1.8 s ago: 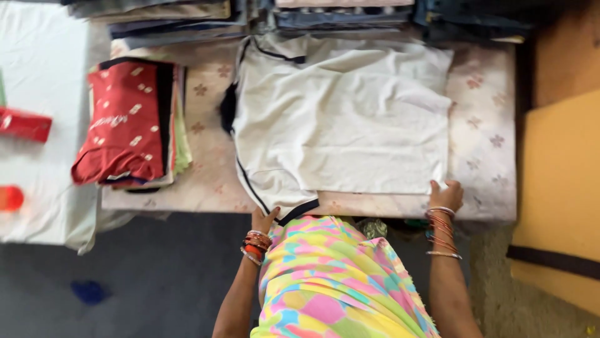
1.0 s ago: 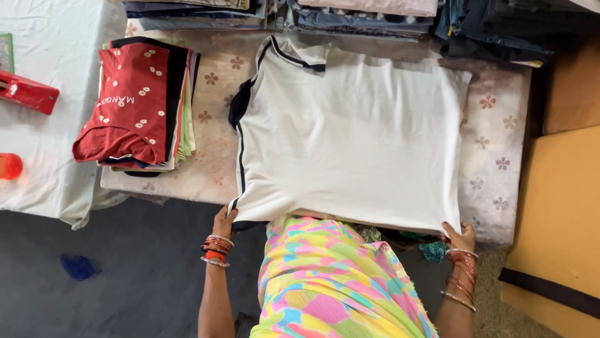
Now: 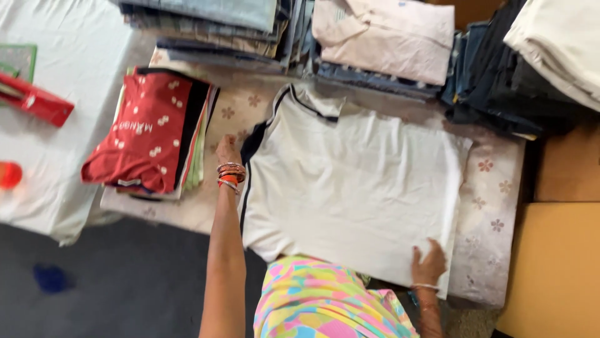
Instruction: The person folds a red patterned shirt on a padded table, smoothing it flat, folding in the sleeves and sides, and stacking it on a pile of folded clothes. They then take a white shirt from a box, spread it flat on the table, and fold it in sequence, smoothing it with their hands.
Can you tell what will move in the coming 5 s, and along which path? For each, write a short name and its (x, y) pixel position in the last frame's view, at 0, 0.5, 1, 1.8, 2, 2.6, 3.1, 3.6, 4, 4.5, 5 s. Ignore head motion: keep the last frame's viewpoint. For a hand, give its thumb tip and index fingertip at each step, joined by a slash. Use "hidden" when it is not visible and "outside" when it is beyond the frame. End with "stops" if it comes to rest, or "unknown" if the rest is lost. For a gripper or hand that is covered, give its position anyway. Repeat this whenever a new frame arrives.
white polo shirt with navy trim: (352, 188) (344, 187) (341, 189) (337, 186) (335, 184) (335, 184) (340, 184) (352, 177) (342, 179) (346, 180) (348, 177)
left hand: (231, 143)/(233, 137) (264, 130)/(254, 127) (263, 122)/(260, 124) (314, 119)/(313, 116) (324, 142)/(332, 121) (327, 142)/(329, 113) (329, 144)/(333, 113) (330, 142)/(336, 111) stops
right hand: (415, 246)/(430, 237) (373, 247)/(391, 232) (372, 251)/(390, 237) (372, 248)/(389, 237) (369, 249)/(387, 237) (443, 173)/(448, 165) (444, 157)/(449, 151) (455, 148)/(464, 142) (440, 166)/(457, 159) (450, 166)/(461, 154) (434, 196)/(447, 196)

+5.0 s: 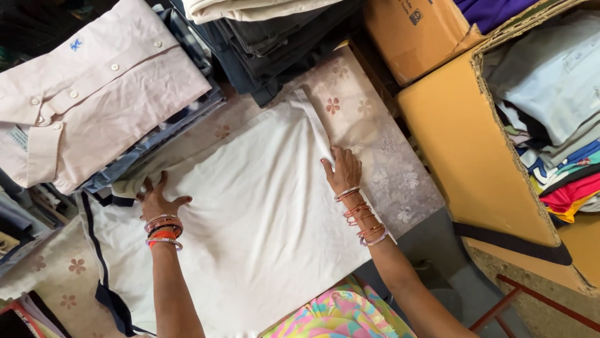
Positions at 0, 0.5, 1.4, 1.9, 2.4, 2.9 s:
white polo shirt with navy trim: (239, 221) (239, 225) (241, 228) (232, 237) (226, 240) (207, 296)
left hand: (192, 200)/(164, 170) (191, 202)/(163, 173) (189, 205)/(162, 176) (238, 244)/(216, 230) (225, 310)/(198, 305) (218, 298)/(190, 297)
right hand: (323, 159)/(334, 147) (323, 157)/(333, 155) (341, 186)/(352, 162) (351, 208)/(359, 179) (371, 229)/(379, 208) (374, 211)/(384, 196)

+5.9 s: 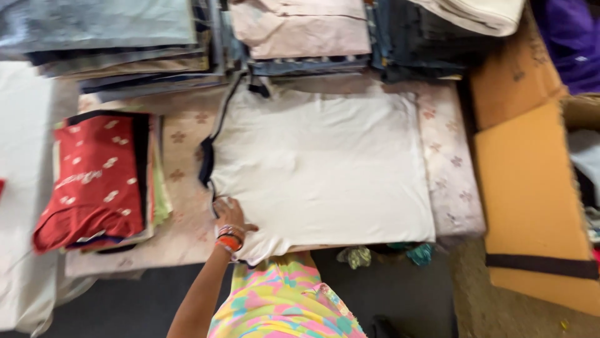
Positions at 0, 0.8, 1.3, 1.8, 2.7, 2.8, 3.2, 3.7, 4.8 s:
left hand: (261, 230)/(231, 197) (223, 222)/(205, 206) (287, 176)/(278, 157) (239, 159)/(223, 144) (232, 113)/(215, 99) (233, 114)/(217, 101) (291, 150)/(269, 136) (221, 201)/(206, 186) (237, 233)/(214, 219)

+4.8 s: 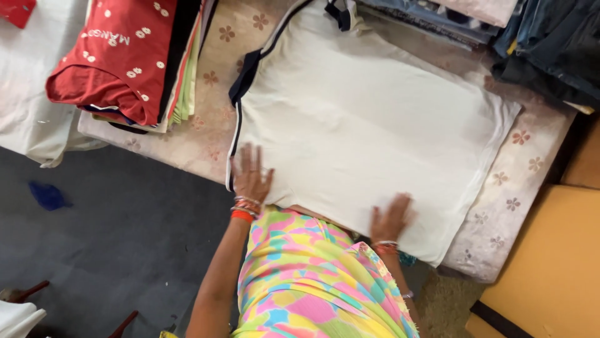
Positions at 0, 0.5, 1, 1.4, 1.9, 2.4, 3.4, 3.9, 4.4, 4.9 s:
left hand: (273, 168)/(256, 145) (254, 147)/(239, 126) (271, 140)/(258, 114) (256, 132)/(240, 111) (243, 132)/(231, 131) (257, 130)/(242, 110) (239, 162)/(221, 148) (221, 185)/(226, 193) (254, 206)/(253, 204) (250, 207)/(248, 202)
right hand: (376, 206)/(401, 193) (430, 218)/(459, 212) (419, 213)/(447, 205) (428, 211)/(456, 206) (432, 209)/(459, 206) (431, 209)/(458, 205) (440, 223)/(469, 227) (425, 232)/(449, 233) (426, 233)/(447, 240) (429, 229)/(448, 236)

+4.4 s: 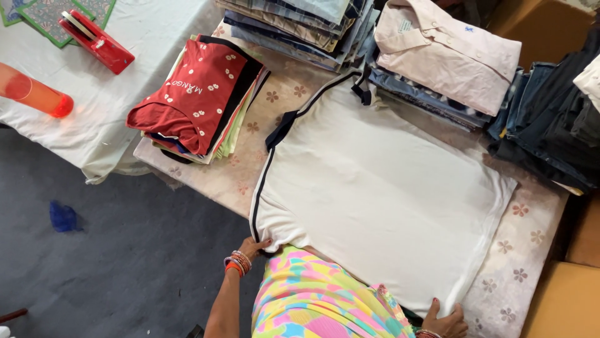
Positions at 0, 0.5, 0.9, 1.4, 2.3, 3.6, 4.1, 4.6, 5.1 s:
white polo shirt with navy trim: (373, 195) (375, 197) (378, 196) (378, 197) (392, 170) (384, 173) (388, 176) (374, 194) (371, 195)
left hand: (271, 240)/(269, 240) (268, 239)/(266, 236) (280, 246)/(277, 240) (281, 219)/(276, 216) (292, 132)/(295, 126) (281, 168)/(273, 161) (269, 163)/(269, 163) (252, 184)/(253, 182) (252, 185)/(251, 178)
right hand: (436, 299)/(457, 309) (438, 297)/(458, 309) (436, 298)/(456, 305) (443, 296)/(470, 304) (482, 239)/(487, 235) (463, 257)/(474, 265) (468, 277)/(468, 276) (454, 297)/(456, 294) (457, 302)/(460, 308)

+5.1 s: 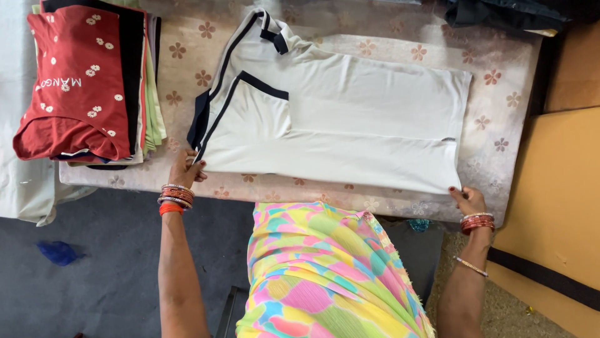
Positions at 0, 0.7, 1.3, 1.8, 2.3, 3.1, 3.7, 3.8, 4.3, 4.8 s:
left hand: (201, 161)/(196, 153) (201, 170)/(197, 162) (296, 166)/(286, 140) (231, 163)/(211, 144) (240, 148)/(234, 139) (221, 128)/(253, 144) (213, 127)/(245, 137) (229, 131)/(242, 140) (269, 148)/(258, 125) (271, 146)/(261, 123)
right hand: (449, 188)/(453, 191) (446, 195)/(450, 199) (349, 163)/(366, 141) (426, 164)/(454, 152) (406, 145)/(431, 133) (283, 111)/(289, 103) (282, 154)/(275, 153) (281, 156)/(275, 154) (288, 178)/(284, 149) (436, 156)/(463, 147)

